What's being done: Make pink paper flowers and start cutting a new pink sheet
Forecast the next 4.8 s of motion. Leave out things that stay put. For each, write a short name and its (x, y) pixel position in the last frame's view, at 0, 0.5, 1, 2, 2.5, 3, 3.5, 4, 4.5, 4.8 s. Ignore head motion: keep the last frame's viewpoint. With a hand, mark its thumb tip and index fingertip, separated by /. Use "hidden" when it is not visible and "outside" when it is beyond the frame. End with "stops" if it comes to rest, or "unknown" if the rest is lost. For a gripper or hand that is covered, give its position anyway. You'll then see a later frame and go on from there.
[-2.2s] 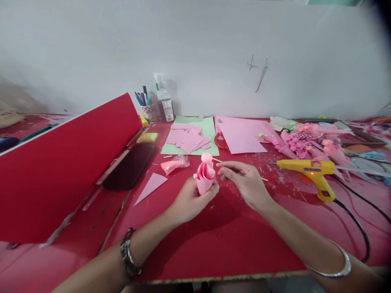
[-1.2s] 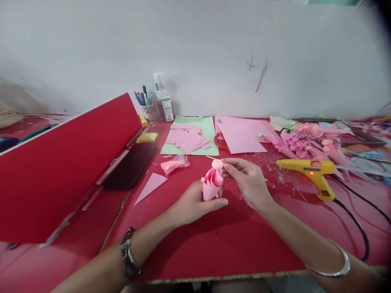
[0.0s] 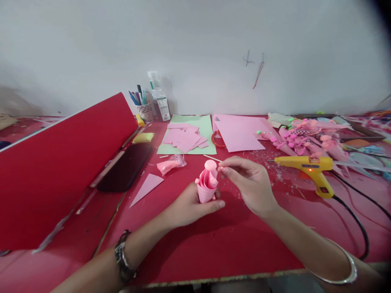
pink paper cone flower: (207, 183) (207, 185) (208, 190) (207, 180) (214, 171) (212, 176) (219, 171) (217, 172) stops
left hand: (225, 202)/(215, 203) (225, 206)/(217, 203) (222, 218)/(213, 215) (219, 197)/(219, 195) (214, 184)/(211, 198) (210, 184)/(210, 195) (202, 170)/(204, 179) (196, 166)/(195, 183) (210, 179)/(205, 187) (206, 176)/(205, 183)
right hand: (222, 171)/(220, 166) (217, 178)/(213, 174) (220, 190)/(219, 186) (207, 196)/(199, 181) (213, 182)/(207, 176) (212, 183)/(208, 174) (215, 177)/(211, 170) (210, 179)/(214, 178) (205, 191)/(208, 180) (207, 188)/(206, 173)

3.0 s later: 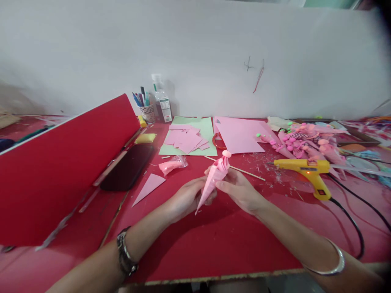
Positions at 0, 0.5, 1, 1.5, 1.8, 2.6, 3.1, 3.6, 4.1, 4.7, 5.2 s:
pink paper cone flower: (214, 177) (221, 172) (218, 173) (216, 175) (217, 174) (220, 165) (215, 169) (211, 175) (208, 182) (218, 183) (215, 169)
left hand: (212, 184)/(211, 195) (204, 171)/(206, 179) (198, 167)/(197, 183) (211, 180)/(207, 187) (208, 176)/(206, 183) (201, 166)/(194, 180) (201, 167)/(201, 178) (199, 166)/(197, 180) (204, 173)/(204, 168) (198, 166)/(202, 164) (186, 159)/(192, 168)
right hand: (214, 183)/(210, 174) (217, 178)/(213, 171) (211, 179)/(216, 179) (207, 191)/(210, 181) (208, 188)/(207, 173) (215, 176)/(211, 163) (212, 180)/(208, 169) (211, 183)/(209, 179) (215, 181)/(204, 175) (221, 184)/(210, 167) (212, 179)/(213, 176)

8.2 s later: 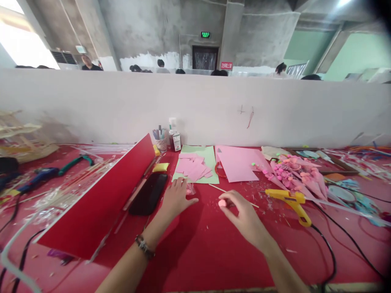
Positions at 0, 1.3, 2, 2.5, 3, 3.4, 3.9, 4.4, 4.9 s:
plastic bag of pink clay: (187, 190) (194, 206) (196, 201) (187, 196) (180, 192) stops
pink paper sheet: (236, 164) (236, 164) (236, 164) (236, 163) (224, 190) (217, 232) (215, 224) stops
left hand: (196, 198)/(189, 183) (202, 210)/(198, 202) (202, 206)/(201, 194) (192, 187)/(189, 184) (207, 224)/(209, 190) (206, 255)/(222, 248) (199, 239)/(192, 215) (230, 269)/(221, 228) (232, 279)/(223, 229)
right hand: (223, 206)/(219, 204) (201, 212)/(190, 205) (207, 205)/(193, 207) (233, 178)/(230, 174) (222, 210)/(218, 210) (236, 253)/(229, 256) (219, 211)/(221, 213) (218, 206)/(220, 210) (218, 204)/(220, 208)

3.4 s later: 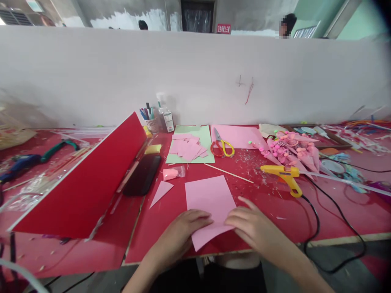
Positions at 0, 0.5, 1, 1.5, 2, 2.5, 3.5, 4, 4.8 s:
pink paper sheet: (211, 207) (208, 198) (205, 195) (206, 194) (207, 197) (207, 195) (210, 198) (210, 199) (209, 195)
left hand: (201, 227)/(216, 220) (194, 213)/(186, 193) (224, 236)/(216, 203) (225, 244)/(218, 204) unknown
right hand: (230, 224)/(222, 227) (214, 188)/(216, 190) (212, 184)/(215, 187) (213, 182)/(215, 185) (213, 182)/(216, 184) (214, 181)/(216, 183) (208, 232)/(200, 221) (228, 222)/(220, 215) (220, 208)/(214, 200)

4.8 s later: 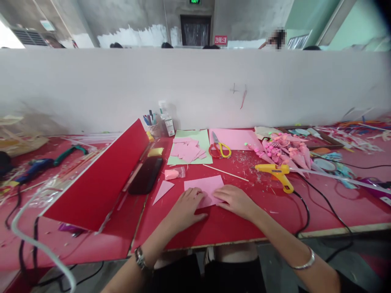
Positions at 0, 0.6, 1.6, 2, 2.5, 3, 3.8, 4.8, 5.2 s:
pink paper sheet: (205, 190) (202, 192) (224, 195) (224, 195) (216, 196) (206, 203) (212, 200) (218, 183) (206, 184)
left hand: (204, 214)/(206, 198) (195, 176)/(192, 181) (139, 183)/(126, 177) (139, 183)/(127, 177) (157, 177)/(155, 166) (204, 190)/(199, 198) (203, 190)/(199, 196) (196, 193)/(199, 186) (202, 193)/(198, 201)
right hand: (217, 203)/(211, 197) (218, 178)/(220, 183) (235, 183)/(235, 188) (235, 184)/(235, 189) (227, 186)/(224, 189) (216, 185)/(213, 188) (224, 183)/(221, 179) (232, 170)/(235, 179) (211, 196)/(213, 187)

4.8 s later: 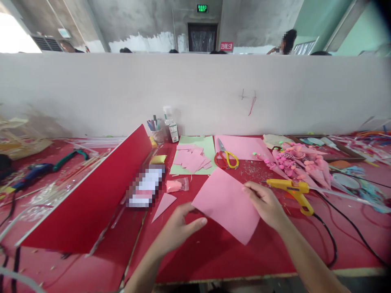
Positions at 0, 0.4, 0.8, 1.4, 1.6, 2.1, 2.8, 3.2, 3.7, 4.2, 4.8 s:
pink paper sheet: (228, 203) (215, 205) (221, 229) (212, 233) (210, 225) (209, 226) (210, 227) (210, 227) (210, 227) (211, 228) (213, 229)
left hand: (203, 215)/(206, 205) (211, 216)/(205, 226) (229, 242)/(207, 241) (213, 233)/(208, 215) (188, 217)/(193, 218) (185, 215)/(186, 201) (201, 209)/(207, 196) (201, 210)/(206, 196) (201, 210)/(207, 195) (207, 221)/(213, 204) (208, 220)/(213, 204)
right hand: (244, 188)/(248, 199) (221, 220)/(223, 209) (212, 256)/(211, 233) (205, 254)/(202, 235) (228, 207)/(229, 219) (232, 199)/(239, 208) (238, 214)/(234, 200) (237, 216)/(231, 209) (239, 218)/(234, 215) (241, 229)/(236, 215) (245, 232)/(238, 222)

